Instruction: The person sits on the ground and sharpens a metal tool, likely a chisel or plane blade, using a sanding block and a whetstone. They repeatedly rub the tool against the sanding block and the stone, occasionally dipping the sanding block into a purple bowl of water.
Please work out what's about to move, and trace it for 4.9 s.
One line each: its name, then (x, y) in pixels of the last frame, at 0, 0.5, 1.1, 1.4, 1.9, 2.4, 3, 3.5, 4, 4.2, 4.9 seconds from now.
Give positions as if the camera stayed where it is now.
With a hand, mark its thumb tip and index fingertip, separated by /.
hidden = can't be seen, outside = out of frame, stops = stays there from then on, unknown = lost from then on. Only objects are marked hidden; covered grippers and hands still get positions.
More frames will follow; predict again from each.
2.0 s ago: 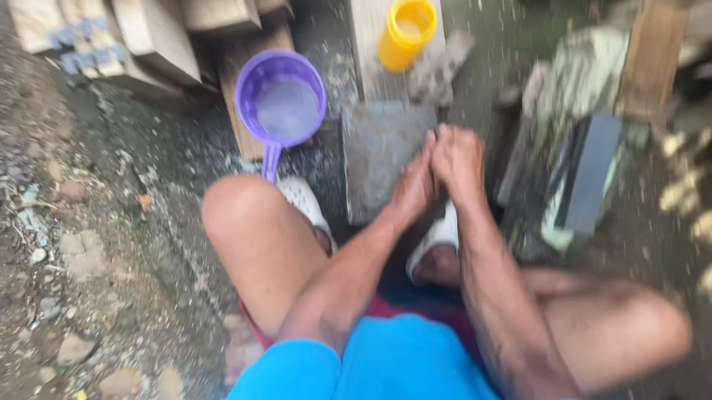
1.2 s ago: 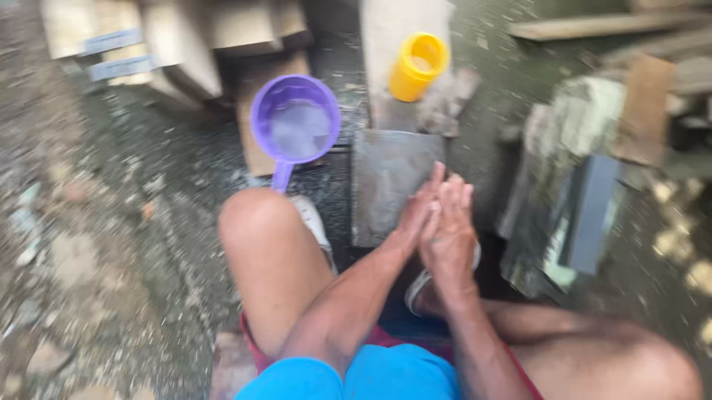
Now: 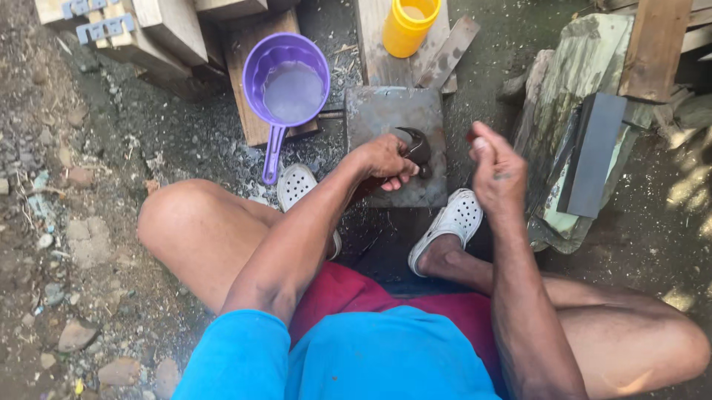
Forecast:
claw hammer with dark wooden handle: (412, 147) (386, 141) (378, 133) (398, 130) (426, 128) (420, 103) (413, 110) (420, 126) (416, 144) (419, 131) (430, 142)
small folded sandpaper piece, beige and red: hidden (446, 166) (461, 158) (435, 151) hidden hidden hidden hidden hidden hidden hidden
left hand: (417, 172)/(412, 171) (385, 150)/(379, 129) (351, 110)/(333, 105) (402, 89)/(396, 99) (486, 138)/(453, 123) (480, 86)/(452, 88) (474, 95)/(445, 96) (476, 138)/(449, 131) (443, 164)/(431, 151) (445, 163)/(434, 151) (449, 169)/(444, 153)
right hand: (482, 145)/(477, 130) (456, 171)/(452, 158) (466, 165)/(468, 149) (444, 155)/(445, 139) (408, 171)/(409, 152) (410, 162)/(408, 138) (411, 175)/(406, 146) (455, 178)/(449, 148) (404, 180)/(404, 173) (405, 184)/(402, 173) (413, 181)/(412, 173)

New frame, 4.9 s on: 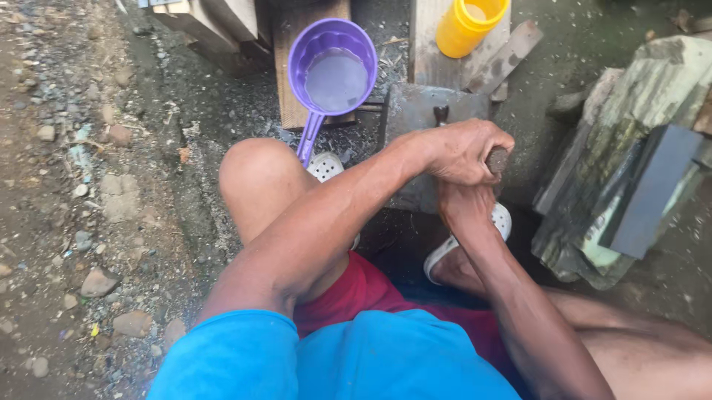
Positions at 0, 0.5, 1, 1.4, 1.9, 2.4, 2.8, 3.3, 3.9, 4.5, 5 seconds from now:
claw hammer with dark wooden handle: (473, 147) (478, 140) (474, 142) (474, 141) (466, 134) (400, 107) (393, 99) (400, 90) (395, 91) (404, 83) (422, 82)
small folded sandpaper piece, beige and red: hidden hidden hidden hidden hidden (420, 130) (415, 152) hidden hidden (414, 166) hidden
left hand: (489, 178)/(486, 160) (501, 170)/(500, 154) (493, 176)/(503, 161) (488, 181)/(505, 161) (507, 162)/(497, 143) (430, 86)/(413, 103) (425, 72)/(413, 87) (427, 80)/(416, 90) (427, 72)/(416, 72) (431, 67)/(421, 75) (446, 75)/(430, 82)
right hand: (444, 184)/(443, 174) (442, 188)/(444, 170) (444, 177)/(447, 176) (429, 185)/(432, 163) (436, 171)/(440, 166) (419, 149)/(418, 129) (421, 145)/(407, 143) (412, 137)/(397, 146) (423, 145)/(402, 152) (427, 157)/(413, 155) (405, 169)/(400, 138)

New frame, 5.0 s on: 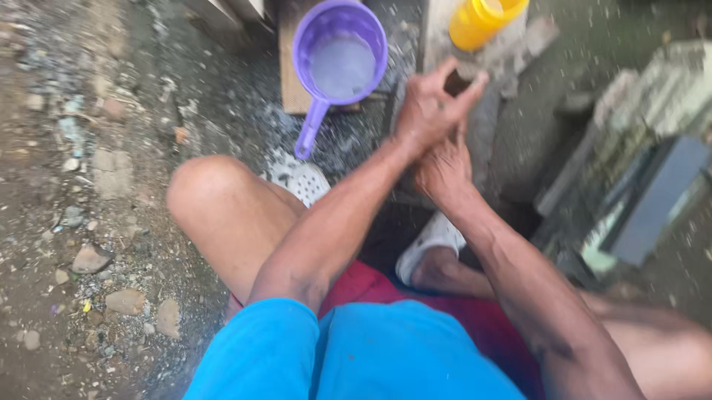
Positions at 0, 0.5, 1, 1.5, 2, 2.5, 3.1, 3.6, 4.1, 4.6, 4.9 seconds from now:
claw hammer with dark wooden handle: (454, 89) (475, 110) (446, 99) (333, 91) (233, 94) (286, 48) (429, 126) (438, 130) (445, 124) (451, 126) (434, 115)
small folded sandpaper piece, beige and red: hidden hidden hidden hidden (473, 143) (473, 143) (472, 147) (478, 148) (475, 139) (485, 140) (499, 132)
left hand: (479, 84)/(461, 89) (491, 105)/(479, 87) (481, 99)/(462, 88) (360, 94)/(359, 110) (257, 74)/(264, 85) (333, 53)/(329, 58) (423, 146)/(442, 118) (427, 150)/(433, 126) (417, 137)/(427, 124) (421, 137)/(430, 129) (419, 146)/(423, 125)
right hand: (420, 170)/(417, 139) (425, 170)/(421, 141) (431, 183)/(430, 161) (425, 132)/(429, 108) (331, 67)/(333, 86) (403, 23)/(396, 34) (470, 150)/(487, 152) (470, 151)/(495, 146) (462, 140)/(500, 132) (477, 143)/(505, 137) (488, 130)/(500, 126)

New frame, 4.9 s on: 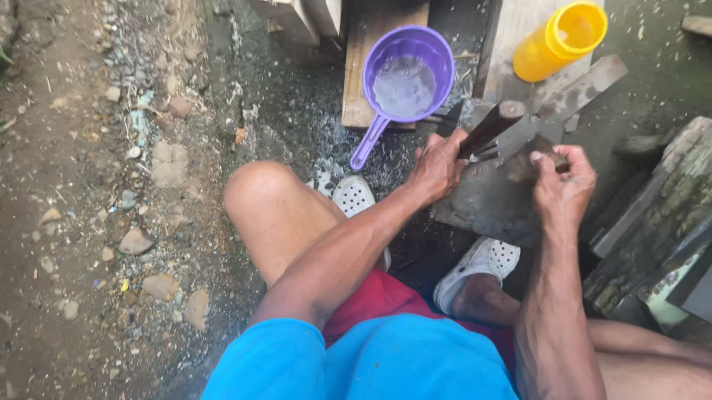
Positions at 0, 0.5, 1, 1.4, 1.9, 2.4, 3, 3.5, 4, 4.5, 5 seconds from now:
claw hammer with dark wooden handle: (481, 133) (485, 136) (492, 110) (476, 119) (471, 140) (466, 147) (462, 151) (469, 124) (496, 139) (501, 139) (494, 133)
small folded sandpaper piece, beige and red: (547, 159) (492, 161) (498, 159) (502, 157) (507, 155) (517, 169) stops
small flat metal blade piece: hidden hidden hidden hidden hidden hidden hidden (540, 119) (502, 151) (503, 148) (504, 144)
left hand: (461, 163)/(468, 142) (464, 158)/(465, 142) (464, 150)/(462, 131) (466, 155)/(464, 135) (460, 157)/(463, 140) (461, 168)/(456, 144) (462, 164)/(460, 143) (463, 157)/(456, 133) (481, 162)/(485, 141) (482, 158)/(487, 139) (480, 154)/(483, 137)
right hand: (536, 155)/(549, 153) (489, 147)/(498, 148) (479, 133)/(497, 138) (494, 133)/(506, 143) (496, 150)/(519, 136) outside outside (553, 107)/(541, 109) (507, 154)/(505, 160) (502, 147)/(501, 141) (503, 142)/(501, 151)

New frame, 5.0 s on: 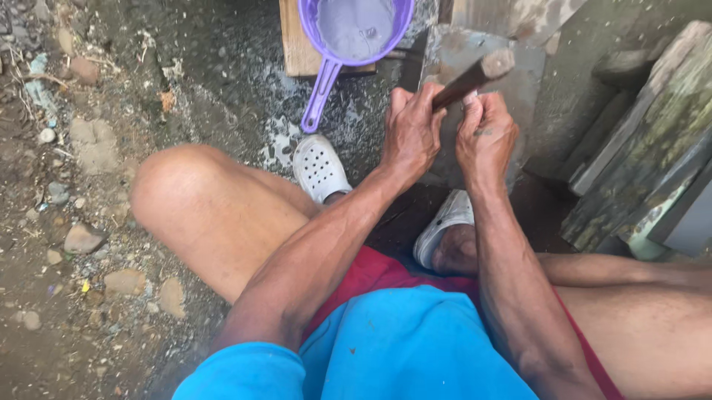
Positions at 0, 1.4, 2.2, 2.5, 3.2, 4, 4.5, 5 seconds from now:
claw hammer with dark wooden handle: (458, 88) (463, 86) (453, 84) (447, 85) (456, 109) (472, 121) (489, 147) (463, 99)
small flat metal blade piece: (472, 99) (472, 97) (507, 116) (563, 105) (364, 2) hidden hidden hidden
left hand: (445, 113)/(446, 93) (446, 113)/(448, 93) (443, 114)/(440, 91) (437, 114)/(435, 93) (422, 127)/(426, 95) (432, 140)/(440, 109) (443, 157)/(456, 133) (450, 117)/(451, 93)
right hand: (469, 97)/(468, 107) (466, 102)/(466, 111) (521, 100)/(504, 110) (579, 103)/(549, 119) (357, 24)/(367, 4) outside outside (500, 127)/(514, 125)

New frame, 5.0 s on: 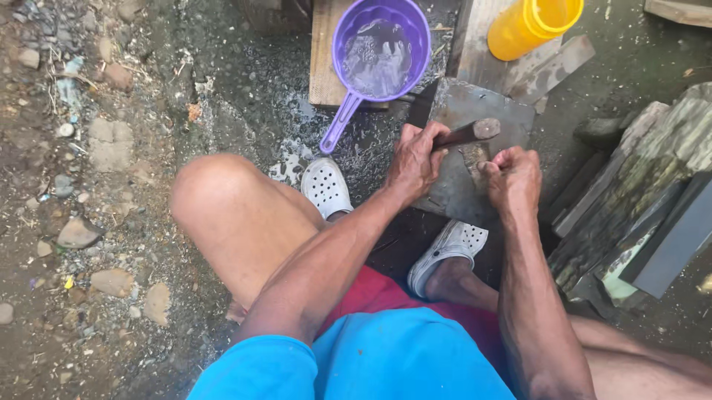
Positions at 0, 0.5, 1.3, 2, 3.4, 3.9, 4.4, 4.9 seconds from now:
claw hammer with dark wooden handle: (456, 137) (483, 110) (482, 103) (489, 104) (439, 94) (465, 126) (463, 110) (455, 111)
small folded sandpaper piece, beige and red: (479, 168) (490, 164) (485, 132) (502, 127) (464, 131) (464, 141) (463, 151) (511, 140)
left hand: (443, 151)/(446, 130) (454, 146)/(460, 119) (458, 140)/(465, 118) (456, 142)/(461, 117) (437, 136)/(432, 110) (445, 154)/(448, 130) (439, 151)/(443, 124) (437, 148)/(442, 120)
right hand: (485, 165)/(498, 164) (481, 165)/(503, 164) (468, 128)/(494, 129) (477, 119)/(491, 130) (440, 146)/(450, 110) (475, 141)/(452, 160) (469, 142)/(443, 152) (498, 141)/(503, 115)

